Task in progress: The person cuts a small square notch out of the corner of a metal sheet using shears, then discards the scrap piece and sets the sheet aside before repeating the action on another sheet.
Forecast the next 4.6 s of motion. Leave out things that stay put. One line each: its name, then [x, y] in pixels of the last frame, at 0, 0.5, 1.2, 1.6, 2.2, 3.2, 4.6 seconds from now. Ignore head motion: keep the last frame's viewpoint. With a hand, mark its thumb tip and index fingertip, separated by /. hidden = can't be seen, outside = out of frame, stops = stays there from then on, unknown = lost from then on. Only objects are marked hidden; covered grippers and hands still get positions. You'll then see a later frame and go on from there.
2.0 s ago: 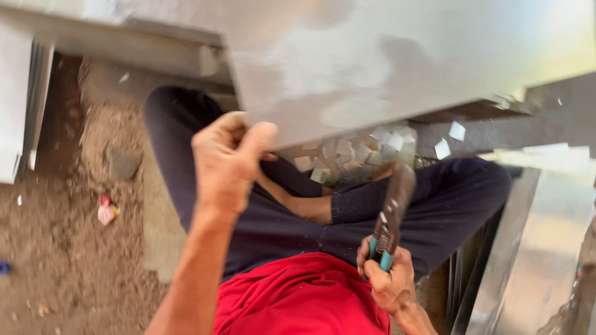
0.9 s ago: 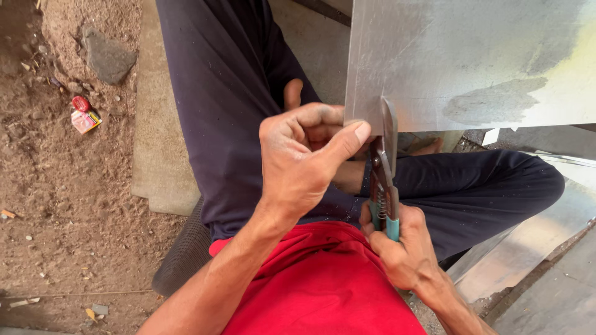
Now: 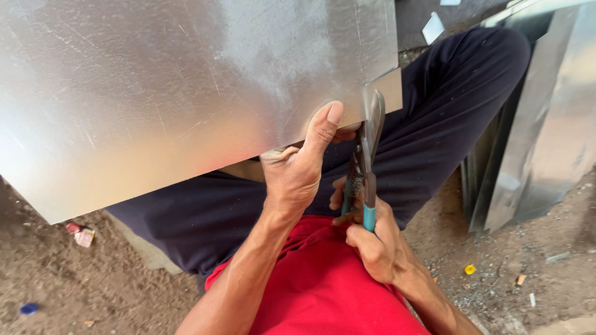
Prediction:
metal shears with teal handles: [366, 163] [366, 157] [363, 172] [300, 186] [288, 168] [394, 171] [419, 176]
silver metal sheet: [196, 84] [200, 87] [150, 85] [246, 63] [233, 78] [251, 72] [166, 69]
left hand: [334, 115]/[335, 104] [337, 112]/[336, 102] [66, 192]/[66, 171] [196, 166]/[198, 154] [200, 161]/[203, 153] [392, 121]/[389, 109] [392, 167]/[377, 138]
right hand: [355, 234]/[337, 188] [351, 205]/[351, 207] [362, 223]/[353, 221] [320, 255]/[294, 218] [306, 231]/[302, 229] [375, 237]/[362, 193] [397, 227]/[391, 217]

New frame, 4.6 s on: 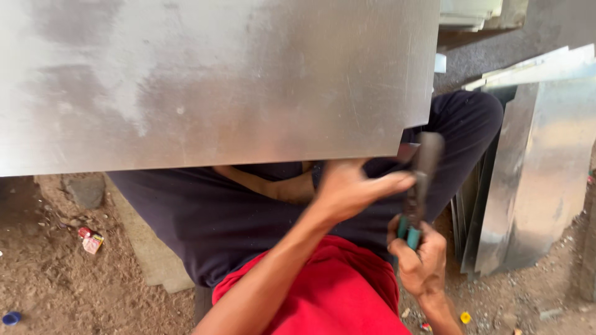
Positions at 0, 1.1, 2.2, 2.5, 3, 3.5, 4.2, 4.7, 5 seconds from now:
metal shears with teal handles: [417, 195] [304, 178] [383, 190] [386, 185] [388, 188] [406, 190] [472, 65] [540, 55] [463, 104]
silver metal sheet: [214, 82] [290, 64] [255, 89] [274, 93] [263, 87] [243, 46] outside outside outside
left hand: [393, 178]/[380, 153] [243, 152]/[244, 145] [370, 135]/[367, 129] [378, 136]/[375, 132] [366, 129]/[356, 123] [334, 129]/[336, 129] [383, 43]/[387, 71] [377, 47]/[385, 76] [342, 54]/[346, 74]
right hand: [396, 242]/[391, 233] [315, 242]/[299, 208] [369, 249]/[353, 215] [371, 240]/[357, 206] [386, 225]/[385, 218] [396, 233]/[388, 229] [464, 125]/[456, 148] [463, 124]/[453, 153] [439, 158]/[432, 170]

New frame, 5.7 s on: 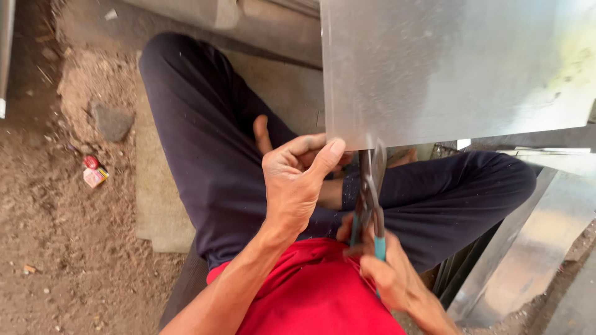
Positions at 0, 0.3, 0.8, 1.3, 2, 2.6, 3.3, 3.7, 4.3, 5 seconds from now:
metal shears with teal handles: [371, 200] [367, 190] [369, 190] [441, 240] [439, 228] [414, 228] [428, 260] [427, 232] [419, 217] [350, 187]
silver metal sheet: [456, 70] [449, 81] [449, 94] [303, 82] [306, 90] [289, 55] [546, 209] [533, 228] stops
silver metal sheet: hidden hidden hidden hidden hidden hidden outside outside [493, 20] [361, 31]
left hand: [337, 146]/[340, 138] [339, 147]/[342, 137] [347, 93]/[336, 124] [446, 177]/[439, 176] [464, 188]/[459, 185] [401, 177]/[392, 165] [589, 273]/[572, 264] [553, 295]/[541, 278] [328, 19]/[323, 2] [293, 124]/[294, 117]
right hand: [367, 264]/[346, 229] [366, 247]/[350, 214] [368, 238]/[365, 238] [411, 285]/[398, 243] [415, 266]/[407, 258] [405, 271]/[398, 263] [405, 274]/[396, 268] [395, 259]/[386, 251] [398, 253]/[388, 243] [360, 255]/[335, 220]

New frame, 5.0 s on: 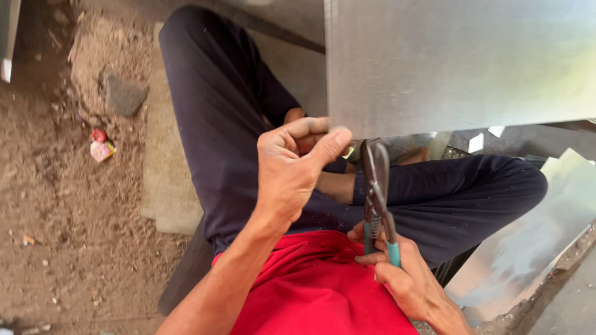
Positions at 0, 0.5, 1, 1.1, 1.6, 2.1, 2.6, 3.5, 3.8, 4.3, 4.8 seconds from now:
metal shears with teal handles: [377, 203] [372, 177] [374, 183] [380, 195] [444, 234] [445, 226] [438, 225] [382, 197] [379, 186] [379, 192] [440, 247]
silver metal sheet: [461, 65] [411, 72] [435, 87] [460, 91] [476, 110] [503, 120] [452, 105] [482, 112] [457, 105] [473, 115] [491, 89]
left hand: [344, 137]/[342, 129] [340, 132]/[342, 124] [358, 65]/[346, 98] [366, 63]/[359, 96] [477, 181]/[471, 175] [479, 183]/[472, 178] [484, 182]/[470, 175] [360, 139]/[364, 129] [359, 138]/[366, 133] [387, 81]/[364, 110] [479, 190]/[472, 188]
right hand: [381, 272]/[357, 232] [370, 241]/[353, 207] [371, 234]/[368, 234] [382, 246]/[378, 240] [417, 284]/[405, 244] [421, 274]/[411, 241] [436, 271]/[430, 261] [370, 266]/[353, 224] [364, 253]/[351, 215] [365, 242]/[362, 245] [413, 289]/[403, 250]

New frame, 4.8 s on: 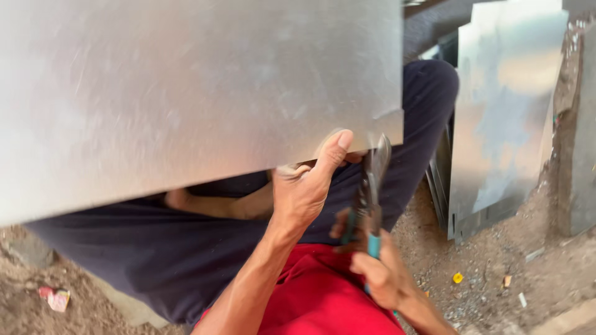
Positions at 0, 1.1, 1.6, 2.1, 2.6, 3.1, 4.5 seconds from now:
metal shears with teal handles: [370, 197] [375, 207] [374, 187] [333, 195] [268, 191] [279, 191] [350, 176]
silver metal sheet: [196, 88] [176, 106] [178, 91] [263, 60] [227, 84] [226, 93] [205, 108]
left hand: [340, 140]/[341, 137] [366, 117]/[358, 109] [335, 169]/[329, 155] [126, 172]/[133, 161] [184, 177]/[190, 163] [175, 152]/[188, 161] [329, 132]/[327, 124]
right hand: [360, 258]/[342, 221] [375, 232]/[371, 223] [375, 235]/[371, 229] [344, 245]/[335, 242] [286, 264]/[263, 229] [290, 245]/[290, 247] [341, 229]/[332, 221]

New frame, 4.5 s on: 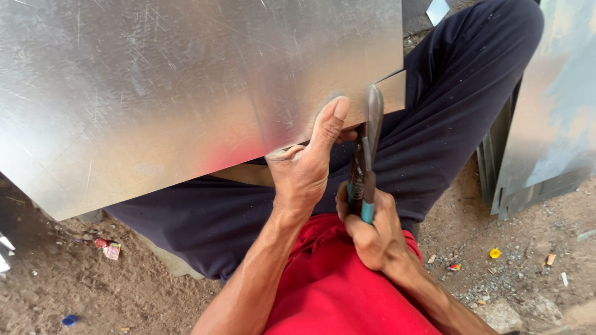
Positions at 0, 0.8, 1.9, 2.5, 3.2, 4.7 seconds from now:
metal shears with teal handles: [366, 158] [340, 179] [300, 165] [372, 152] [376, 145] [463, 204]
silver metal sheet: [196, 84] [307, 9] outside [186, 75] [168, 69] [568, 79]
left hand: [342, 112]/[341, 101] [148, 156]/[173, 163] [155, 65]/[181, 94] [344, 98]/[349, 89] [311, 102]/[311, 88] [523, 122]/[528, 101]
right hand: [352, 218]/[344, 207] [352, 232]/[341, 225] [313, 227]/[313, 223] [354, 220]/[338, 178] [386, 187]/[383, 182] [430, 230]/[423, 214]

